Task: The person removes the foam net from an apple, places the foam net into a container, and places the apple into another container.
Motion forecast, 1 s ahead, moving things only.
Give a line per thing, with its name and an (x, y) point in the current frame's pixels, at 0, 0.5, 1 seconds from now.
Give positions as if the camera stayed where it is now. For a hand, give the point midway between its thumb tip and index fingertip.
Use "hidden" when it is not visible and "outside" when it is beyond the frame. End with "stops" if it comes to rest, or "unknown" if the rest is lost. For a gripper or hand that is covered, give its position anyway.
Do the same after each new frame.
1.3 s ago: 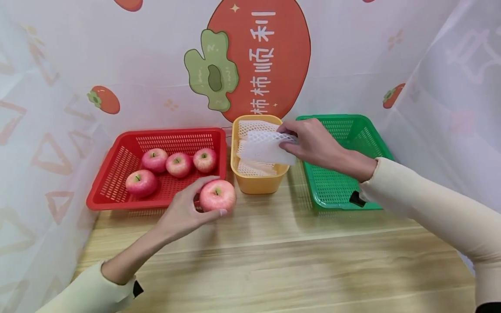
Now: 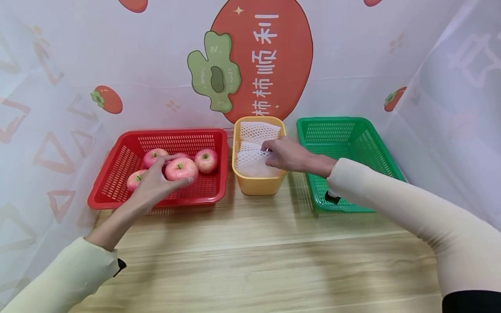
right hand: (259, 160) (266, 152) unknown

